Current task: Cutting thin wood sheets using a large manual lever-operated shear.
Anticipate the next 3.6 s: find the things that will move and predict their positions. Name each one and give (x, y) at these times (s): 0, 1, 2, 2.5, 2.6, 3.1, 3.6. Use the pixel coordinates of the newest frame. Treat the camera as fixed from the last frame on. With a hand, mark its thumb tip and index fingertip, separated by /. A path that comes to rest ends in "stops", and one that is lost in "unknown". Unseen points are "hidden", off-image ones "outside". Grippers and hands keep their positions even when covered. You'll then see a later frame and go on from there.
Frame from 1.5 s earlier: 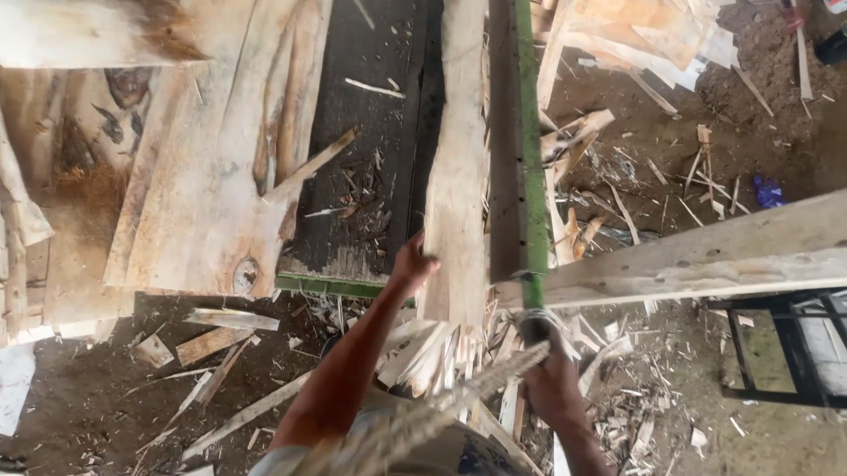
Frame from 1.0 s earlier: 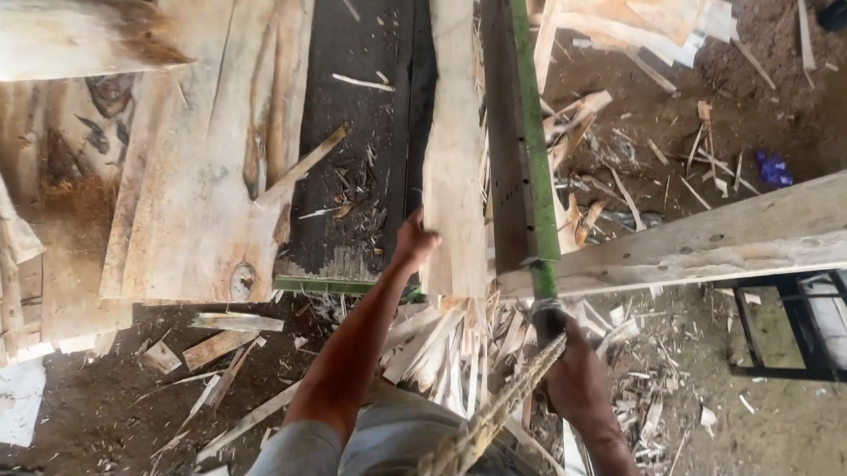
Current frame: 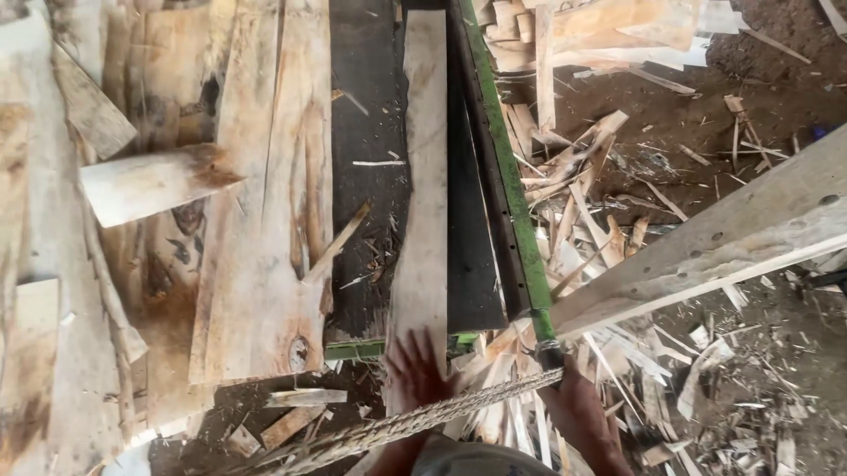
green shear lever with blade: (503, 178) (515, 181) (498, 177) (519, 184) (508, 189) (506, 199) (499, 187)
long narrow wood strip: (425, 205) (440, 239) (456, 219) (467, 207) (465, 213) (463, 203) (438, 197)
left hand: (450, 366)/(414, 328) (447, 373)/(433, 345) (466, 352)/(467, 346) (476, 350)/(453, 314) (475, 355)/(452, 318) (466, 329)/(447, 293) (436, 333)/(429, 297)

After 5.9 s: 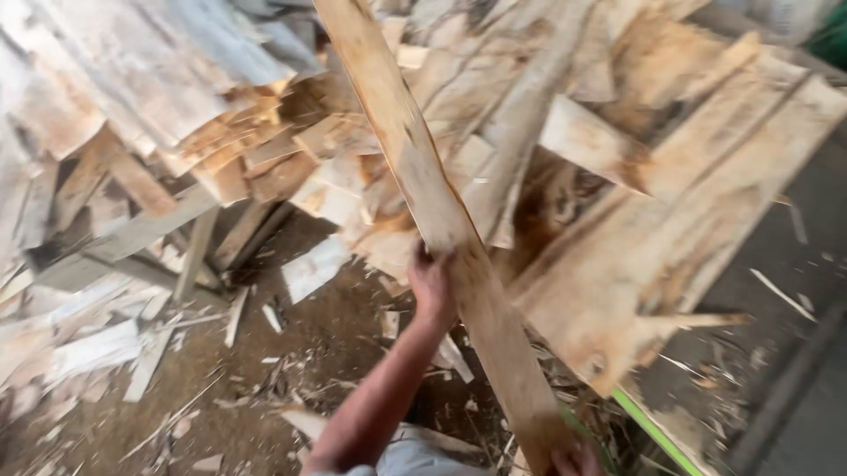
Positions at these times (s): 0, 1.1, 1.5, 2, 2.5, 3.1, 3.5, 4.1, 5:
short wood piece with brown jagged end: (593, 143) (593, 143) (593, 143) (593, 143) (593, 143) (593, 143) (593, 143) (648, 135) (727, 469)
wood sheet with knot and long hole: (675, 218) (675, 218) (676, 231) (698, 232) (702, 236) (698, 238) (709, 235) (706, 245) (706, 245)
left hand: (451, 246)/(437, 229) (502, 314)/(503, 294) (538, 306)/(532, 271) (549, 289)/(554, 292) (567, 291)/(561, 294) (569, 275)/(565, 258) (592, 211)/(583, 215) (630, 131)/(621, 131) (686, 466)/(685, 413)
right hand: (548, 425)/(561, 405) (533, 375)/(551, 365) (588, 385)/(615, 382) (642, 382)/(640, 387) (643, 378)/(637, 373) (623, 383)/(629, 385) (616, 397)/(630, 400) (615, 421)/(639, 438) outside

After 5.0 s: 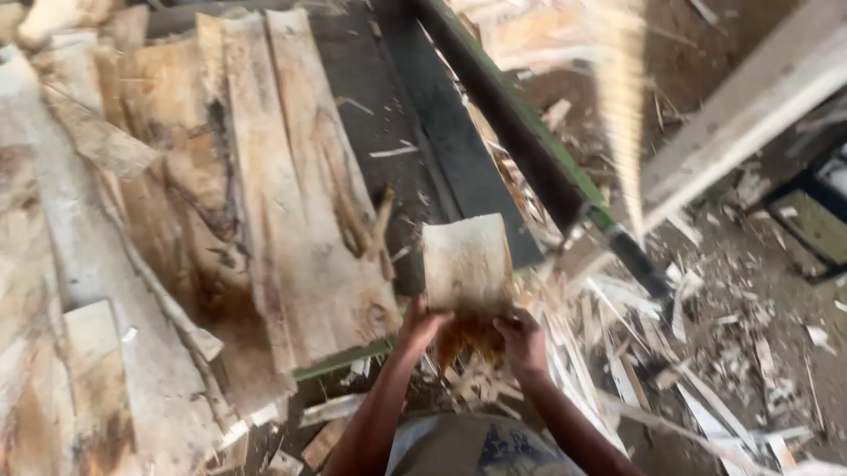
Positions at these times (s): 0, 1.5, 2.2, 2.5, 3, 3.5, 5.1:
green shear lever with blade: (523, 132) (544, 121) (521, 129) (528, 122) (518, 134) (519, 126) hidden
short wood piece with brown jagged end: (467, 280) (494, 196) (453, 188) (469, 182) (461, 181) (463, 178) outside
left hand: (453, 313)/(426, 282) (478, 223)/(462, 214) (467, 211)/(451, 208) (487, 233)/(480, 239) (435, 202)/(418, 208) (437, 199)/(416, 196) outside
right hand: (498, 320)/(501, 306) (639, 262)/(632, 237) (612, 277)/(603, 254) (625, 267)/(609, 240) (618, 278)/(603, 264) (601, 269)/(587, 274) unknown

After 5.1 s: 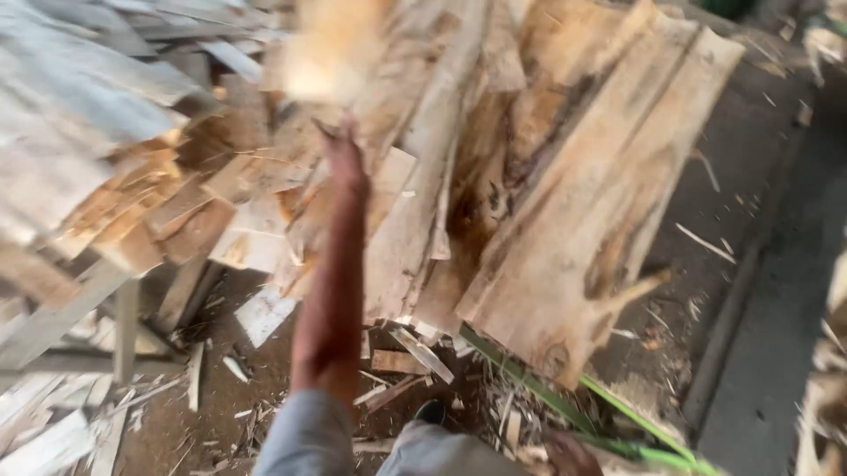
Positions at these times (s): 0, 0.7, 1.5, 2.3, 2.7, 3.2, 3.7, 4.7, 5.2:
wood sheet with knot and long hole: (615, 205) (592, 193) (600, 194) (607, 186) (616, 175) (588, 182) (631, 187) (726, 245) (744, 241)
left hand: (354, 129)/(323, 121) (482, 313)/(472, 275) (481, 309)/(485, 308) (505, 291)/(508, 288) (505, 286)/(503, 280) (534, 297)/(534, 296) (570, 266)/(562, 243) (573, 329)/(568, 285) (578, 328)/(566, 285)

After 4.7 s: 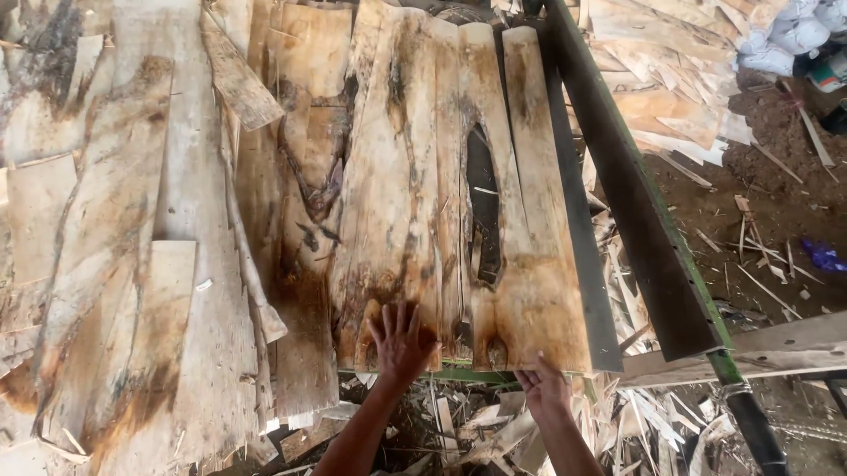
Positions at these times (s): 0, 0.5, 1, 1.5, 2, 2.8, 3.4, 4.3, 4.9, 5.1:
wood sheet with knot and long hole: (519, 212) (528, 204) (552, 199) (554, 185) (547, 183) (548, 208) (513, 255) (544, 297) (663, 288) (644, 287)
left hand: (438, 343)/(417, 304) (441, 340)/(416, 304) (444, 340)/(417, 302) (444, 338)/(416, 300) (444, 338)/(416, 302) (440, 347)/(415, 304) (414, 355)/(415, 337) (457, 451)/(444, 427) (628, 445)/(630, 432) (628, 398)/(637, 392)
right hand: (540, 354)/(534, 353) (571, 340)/(570, 337) (616, 331)/(611, 325) (609, 319)/(603, 316) (591, 323)/(592, 316) (506, 357)/(504, 357) (518, 453)/(513, 449) (609, 462)/(596, 419) (738, 461)/(722, 379) (667, 448)/(660, 373)

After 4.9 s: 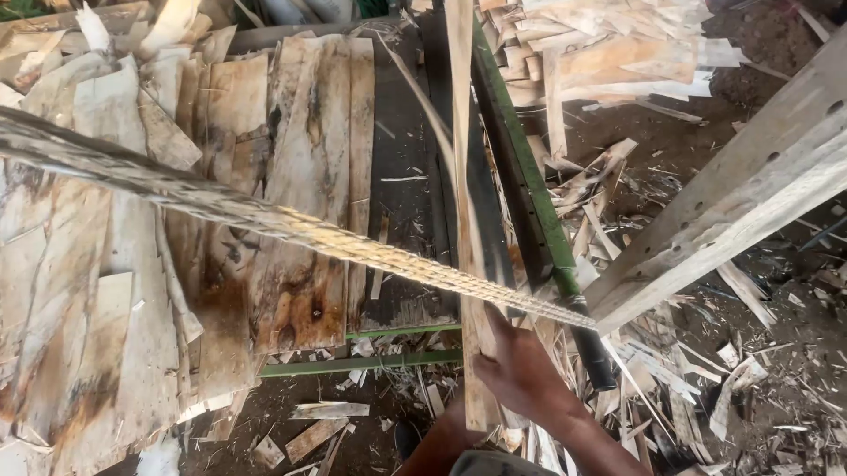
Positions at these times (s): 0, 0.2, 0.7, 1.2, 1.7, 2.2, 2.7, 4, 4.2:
green shear lever with blade: (523, 165) (523, 165) (523, 165) (524, 173) (525, 178) (505, 162) stops
wood sheet with knot and long hole: (470, 231) (462, 234) (452, 234) (468, 244) (466, 255) (460, 250) (467, 248) (428, 234) (423, 247)
plain tan wood strip: hidden hidden hidden hidden hidden hidden (393, 246) (264, 269) (246, 275)
left hand: (484, 378)/(501, 369) (475, 335)/(505, 332) (430, 354)/(431, 348) (442, 367)/(438, 357) (434, 386)/(434, 380) (411, 364)/(415, 359) (408, 363)/(406, 363) (299, 409)/(292, 391) (282, 415)/(267, 388)
right hand: (476, 361)/(488, 297) (452, 364)/(454, 303) (548, 373)/(540, 364) (574, 354)/(573, 348) (587, 337)/(571, 330) (471, 309)/(471, 285) (455, 298)/(452, 273) (468, 367)/(460, 361) (446, 382)/(442, 376)

